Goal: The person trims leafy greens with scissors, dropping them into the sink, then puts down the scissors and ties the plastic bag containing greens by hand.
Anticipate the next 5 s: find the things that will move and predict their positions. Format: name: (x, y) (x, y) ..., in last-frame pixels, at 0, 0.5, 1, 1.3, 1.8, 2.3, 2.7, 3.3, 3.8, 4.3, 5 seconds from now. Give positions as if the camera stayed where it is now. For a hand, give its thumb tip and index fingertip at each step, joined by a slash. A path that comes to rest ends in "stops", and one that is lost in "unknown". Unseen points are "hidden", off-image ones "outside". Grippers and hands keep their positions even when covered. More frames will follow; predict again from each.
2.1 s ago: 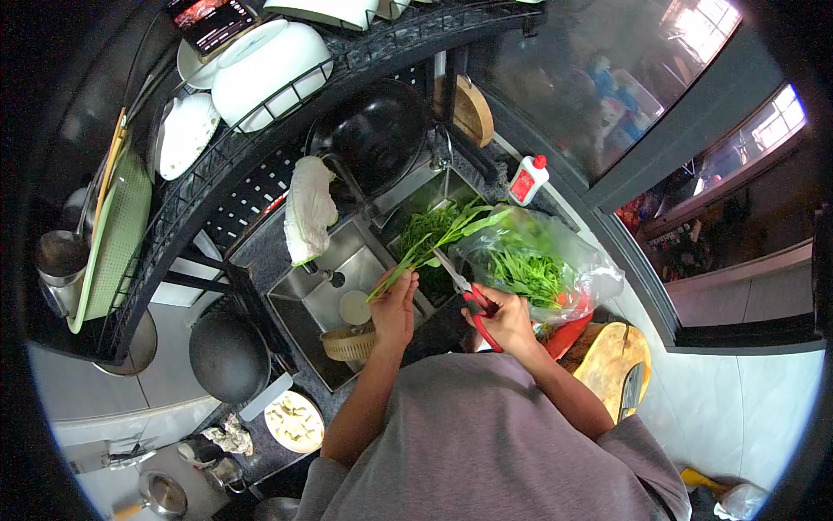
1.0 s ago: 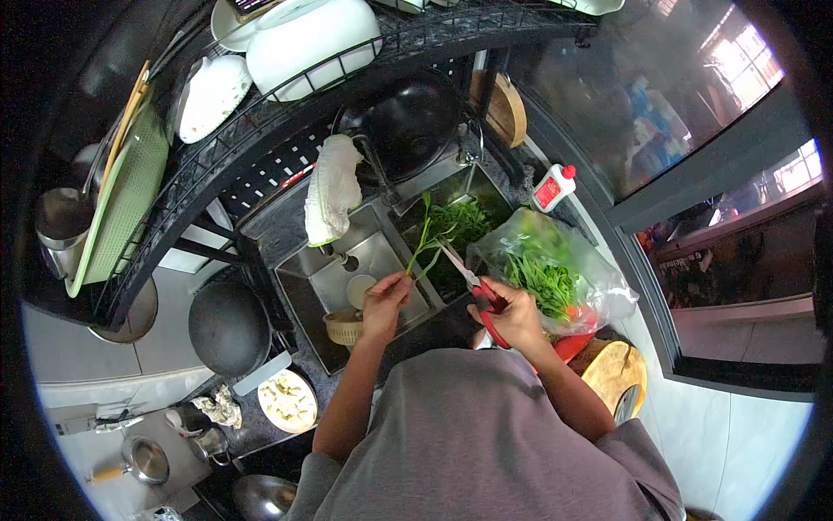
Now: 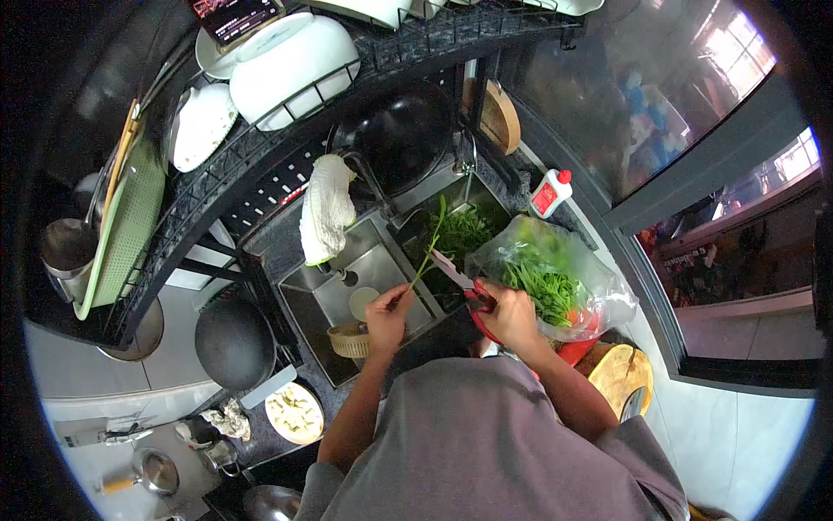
red-handled scissors: (469, 287) (482, 276) (471, 288) (468, 290) (476, 291) (469, 300) (480, 299) (543, 348) (561, 359) (567, 354) (554, 338)
leafy green stalk: (428, 250) (432, 249) (431, 249) (428, 249) (425, 257) (436, 263) (423, 271) hidden hidden hidden hidden
left hand: (408, 292)/(406, 285) (420, 276)/(417, 269) (419, 274)/(416, 266) (414, 275)/(412, 267) (421, 277)/(417, 268) (431, 283)/(430, 275) (417, 283)/(416, 276) (515, 295)/(518, 289) (561, 303)/(566, 298) (557, 306)/(561, 303) (487, 303)/(486, 297)
right hand: (477, 312)/(477, 281) (485, 300)/(490, 277) (471, 310)/(477, 286) (469, 312)/(477, 288) (479, 317)/(484, 291) (469, 318)/(472, 297) (482, 324)/(489, 300) (539, 360)/(548, 338) (552, 376)/(565, 352) (560, 372)/(571, 346) (543, 358)/(549, 337)

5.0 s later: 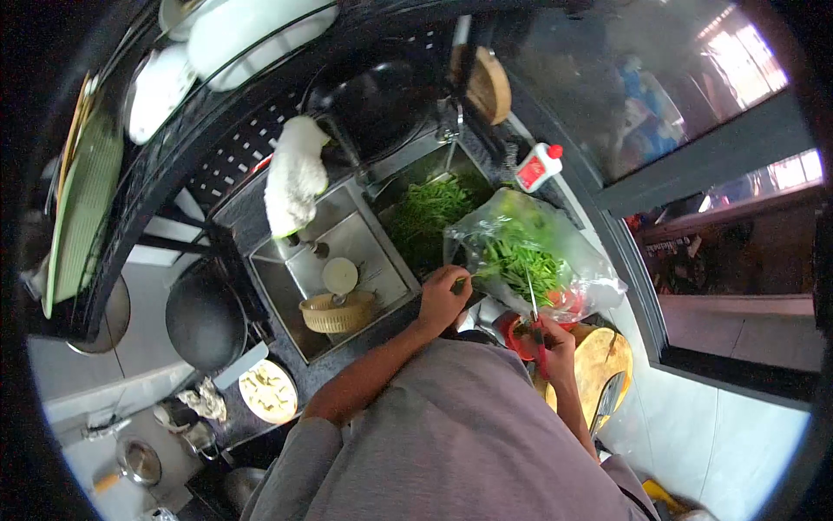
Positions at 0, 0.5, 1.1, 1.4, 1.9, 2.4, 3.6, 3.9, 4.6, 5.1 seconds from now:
red-handled scissors: (536, 320) (508, 317) (436, 298) (442, 295) (452, 295) (448, 290) (480, 302) (543, 323) (567, 343) (558, 340)
leafy green stalk: (487, 272) (445, 276) (384, 233) (402, 236) (406, 252) (409, 250) (369, 269) hidden hidden hidden
left hand: (466, 280)/(466, 274) (417, 289)/(416, 287) (383, 276)/(381, 262) (393, 276)/(391, 261) (400, 270)/(399, 258) (401, 273)/(396, 262) (388, 278)/(388, 281) (383, 286)/(374, 288) (547, 305)/(548, 305) (549, 308)/(544, 307)
right hand: (524, 340)/(532, 318) (497, 332)/(507, 308) (437, 321)/(441, 294) (441, 319)/(446, 295) (453, 321)/(458, 292) (451, 310)/(455, 287) (475, 326)/(483, 303) (530, 336)/(535, 319) (556, 353)/(568, 335) (549, 358)/(559, 336)

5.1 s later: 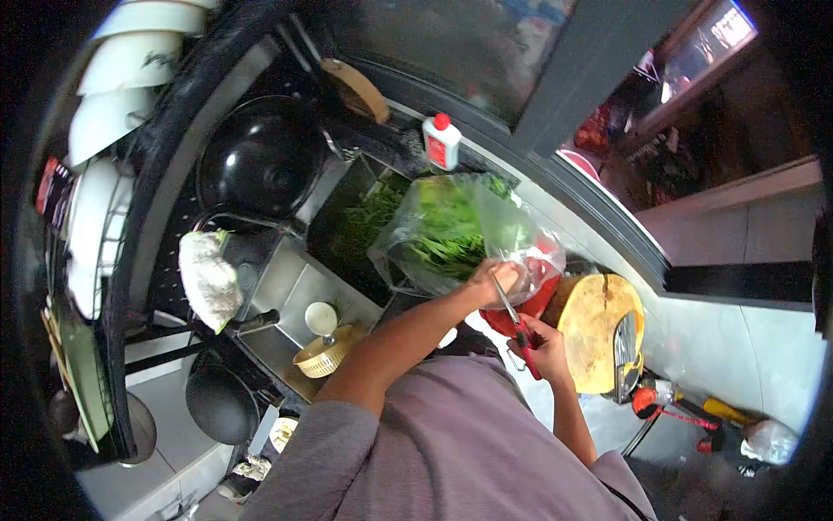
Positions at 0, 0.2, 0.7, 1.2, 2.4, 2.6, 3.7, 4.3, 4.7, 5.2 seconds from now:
red-handled scissors: (517, 323) (504, 317) (484, 309) (460, 310) (383, 313) (384, 322) (373, 318) (372, 314) (441, 285) (531, 263)
leafy green stalk: hidden hidden hidden (413, 286) (334, 272) (332, 274) (323, 281) (329, 273) hidden hidden
left hand: (512, 282)/(508, 282) (503, 277)/(508, 272) (421, 255)/(419, 246) (396, 290)/(393, 287) (330, 312)/(330, 301) (332, 312)/(333, 302) (322, 302)/(320, 295) (327, 296)/(324, 289) (339, 287)/(323, 266) (451, 269)/(457, 262)
right hand: (511, 345)/(518, 318) (499, 340)/(505, 312) (477, 329)/(482, 301) (454, 335)/(460, 306) (389, 339)/(392, 309) (383, 346)/(385, 319) (385, 339)/(380, 310) (376, 333)/(375, 311) (433, 303)/(437, 282) (545, 288)/(535, 258)

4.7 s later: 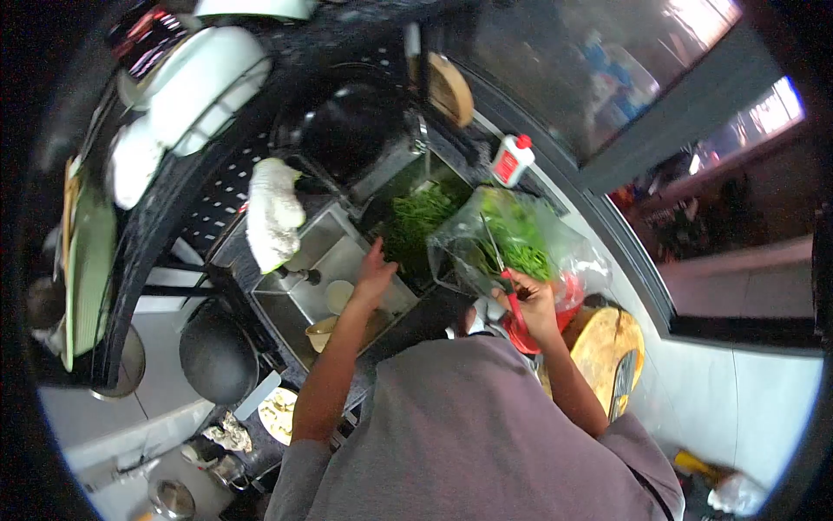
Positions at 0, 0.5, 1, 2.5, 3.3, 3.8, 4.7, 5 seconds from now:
red-handled scissors: (506, 279) (580, 278) (571, 309) (570, 287) (563, 296) (546, 289) (527, 295) (522, 293)
left hand: (394, 263)/(380, 240) (508, 270)/(515, 264) (519, 254)/(514, 257) (508, 279)/(515, 271) (541, 281)/(545, 274) (520, 255)/(520, 248) (465, 280)/(463, 278) (446, 289)/(447, 286)
right hand: (496, 293)/(502, 276) (588, 301)/(584, 274) (568, 330)/(572, 299) (562, 301)/(567, 278) (557, 318)/(562, 293) (542, 311)/(544, 282) (522, 316)/(526, 284) (517, 316)/(520, 286)

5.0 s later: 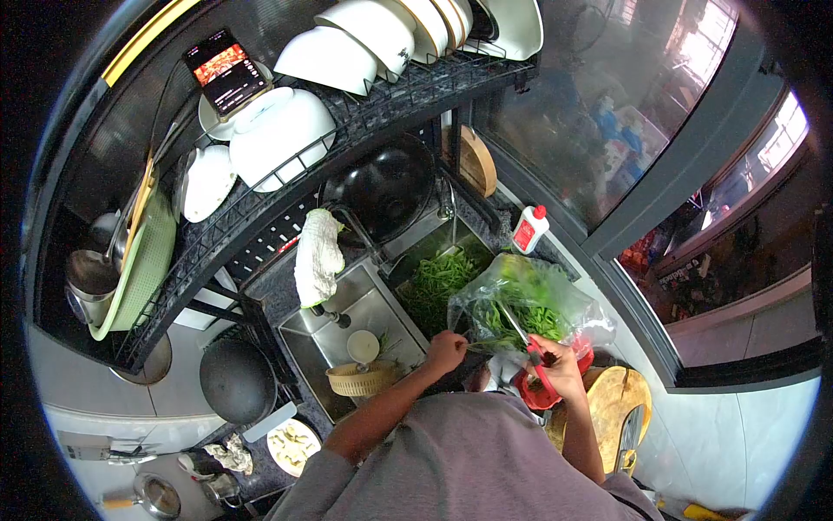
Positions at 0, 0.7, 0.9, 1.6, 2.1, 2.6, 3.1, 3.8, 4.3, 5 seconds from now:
red-handled scissors: (531, 346) (496, 340) (477, 343) (463, 338) (465, 337) (459, 338) (459, 329) (455, 342) (459, 346) (590, 387)
leafy green stalk: (489, 343) (430, 291) (431, 291) (432, 290) (426, 291) (429, 288) (413, 304) (418, 301) (415, 318) hidden
left hand: (463, 343)/(464, 341) (422, 328)/(425, 320) (421, 327)/(422, 318) (420, 332)/(421, 319) (416, 323)/(416, 318) (419, 322)/(417, 314) (412, 321)/(408, 311) (414, 324)/(407, 317) (418, 324)/(413, 318) (550, 381)/(551, 379)
right hand: (526, 367)/(530, 340) (493, 361)/(497, 331) (482, 365)/(484, 338) (478, 361)/(473, 335) (469, 359)/(471, 333) (470, 356)/(466, 331) (464, 352)/(467, 327) (457, 362)/(459, 340) (463, 364)/(463, 347) (569, 390)/(587, 368)

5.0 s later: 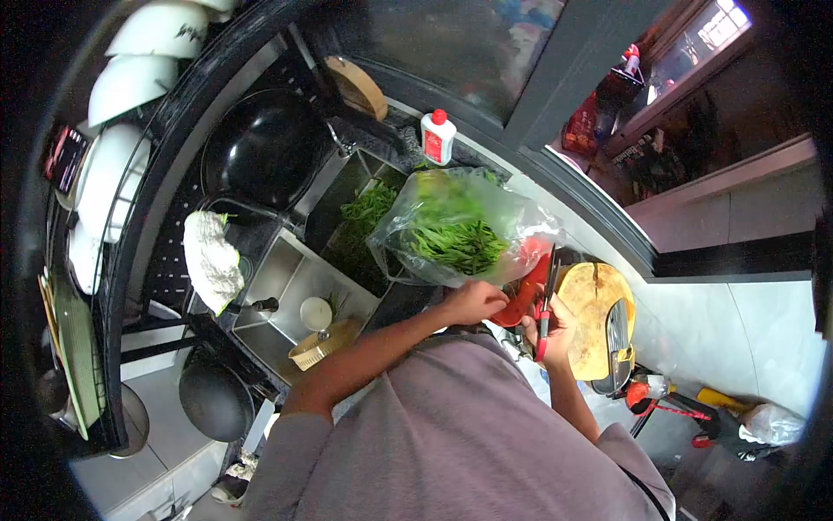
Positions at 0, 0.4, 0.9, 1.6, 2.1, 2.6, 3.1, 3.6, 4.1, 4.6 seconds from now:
red-handled scissors: (545, 307) (541, 290) (560, 217) (589, 216) (612, 252) (502, 255) (454, 273) (457, 280) (417, 289) (372, 273)
leafy green stalk: hidden hidden hidden hidden hidden (418, 235) (414, 248) (407, 249) (337, 234) (329, 223)
left hand: (502, 303)/(504, 299) (468, 244)/(479, 235) (469, 223)/(471, 214) (487, 228)/(496, 223) (495, 230)/(496, 226) (396, 247)/(393, 236) (393, 260)/(391, 250) (380, 268)/(378, 249) (330, 292)/(326, 271) (320, 294)/(317, 273)
right hand: (520, 316)/(537, 284) (529, 301)/(546, 278) (539, 215)/(560, 202) (561, 216)/(578, 203) (582, 238)/(606, 226) (480, 274)/(492, 240) (444, 299)/(454, 263) (448, 303)/(456, 268) (410, 311)/(411, 270) (381, 299)/(376, 263)

